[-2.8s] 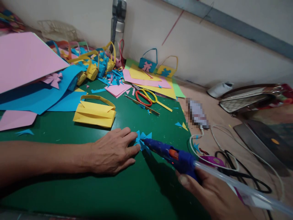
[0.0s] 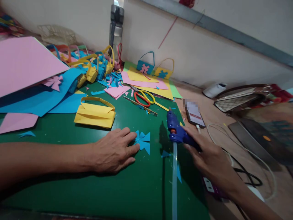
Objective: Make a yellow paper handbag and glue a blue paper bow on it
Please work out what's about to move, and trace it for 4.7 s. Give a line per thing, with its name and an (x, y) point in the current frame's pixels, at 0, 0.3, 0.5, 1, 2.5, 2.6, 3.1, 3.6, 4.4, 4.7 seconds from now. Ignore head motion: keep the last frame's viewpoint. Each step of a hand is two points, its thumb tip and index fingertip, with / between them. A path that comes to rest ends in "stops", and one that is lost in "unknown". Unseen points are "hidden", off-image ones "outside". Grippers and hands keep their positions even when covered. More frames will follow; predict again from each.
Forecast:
blue hot glue gun: (175, 130) (184, 132) (180, 136) (170, 133) stops
blue paper bow: (142, 141) (142, 141) (142, 140) (141, 140) (140, 140) (138, 142) (137, 141) stops
left hand: (134, 160)/(136, 149) (134, 160)/(136, 149) (134, 161)/(136, 150) (133, 154)/(133, 148) (132, 149)/(134, 148) (133, 153)/(132, 151) (132, 154)/(130, 154) (131, 152)/(128, 154) (133, 159)/(131, 159) (133, 159)/(130, 159)
right hand: (184, 141)/(178, 125) (183, 143)/(178, 132) (184, 144)/(179, 130) (183, 141)/(176, 128) (146, 158)/(141, 151) (144, 160)/(139, 153) (143, 149)/(142, 153) (140, 157)/(140, 156) (139, 147)/(143, 157) (138, 148)/(140, 154)

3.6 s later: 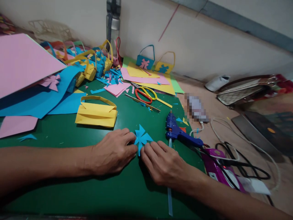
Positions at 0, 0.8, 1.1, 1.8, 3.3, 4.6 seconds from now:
left hand: (135, 151)/(133, 152) (138, 158)/(135, 158) (137, 158)/(135, 158) (137, 154)/(135, 151) stops
right hand: (145, 156)/(144, 155) (143, 146)/(148, 156) stops

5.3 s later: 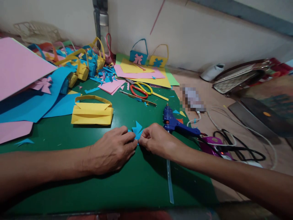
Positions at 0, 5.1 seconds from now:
blue hot glue gun: (171, 122) (177, 147)
right hand: (142, 141)/(145, 147) (172, 158)/(172, 152)

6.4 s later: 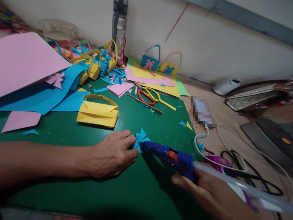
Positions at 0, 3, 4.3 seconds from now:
blue hot glue gun: (177, 159) (200, 138) (183, 141)
right hand: (170, 172)/(168, 165) (205, 148)/(195, 134) (150, 131)/(142, 127)

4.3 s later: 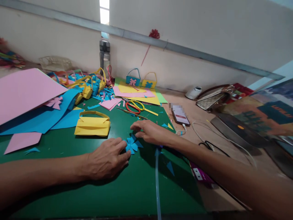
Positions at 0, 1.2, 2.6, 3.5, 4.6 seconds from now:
blue paper bow: (132, 145) (129, 130) (127, 156) (123, 154) (122, 153)
left hand: (128, 162)/(129, 155) (126, 135)/(128, 130) (130, 150)/(128, 160) (128, 147)/(128, 160) (127, 147)/(128, 160)
right hand: (137, 134)/(131, 132) (131, 129)/(137, 133) (130, 142)/(129, 148) (132, 146)/(130, 154) (131, 149)/(128, 154)

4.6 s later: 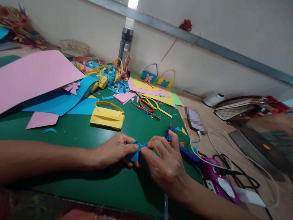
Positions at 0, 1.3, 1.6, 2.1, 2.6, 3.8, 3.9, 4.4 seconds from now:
blue paper bow: (137, 152) (142, 157) (140, 159) (142, 159) (142, 156) (144, 146) (144, 146) (142, 139)
left hand: (144, 146)/(142, 160) (144, 153)/(141, 162) (145, 154)/(140, 162) (143, 155)/(135, 163) (143, 153)/(132, 159) (147, 141)/(142, 145) (147, 141)/(142, 144) (146, 136)/(138, 139)
right hand: (148, 149)/(142, 153) (148, 142)/(144, 145) (143, 149)/(143, 154) (144, 151)/(147, 157) (143, 147)/(146, 154) (144, 140)/(146, 148) (144, 139)/(148, 148) (144, 131)/(144, 140)

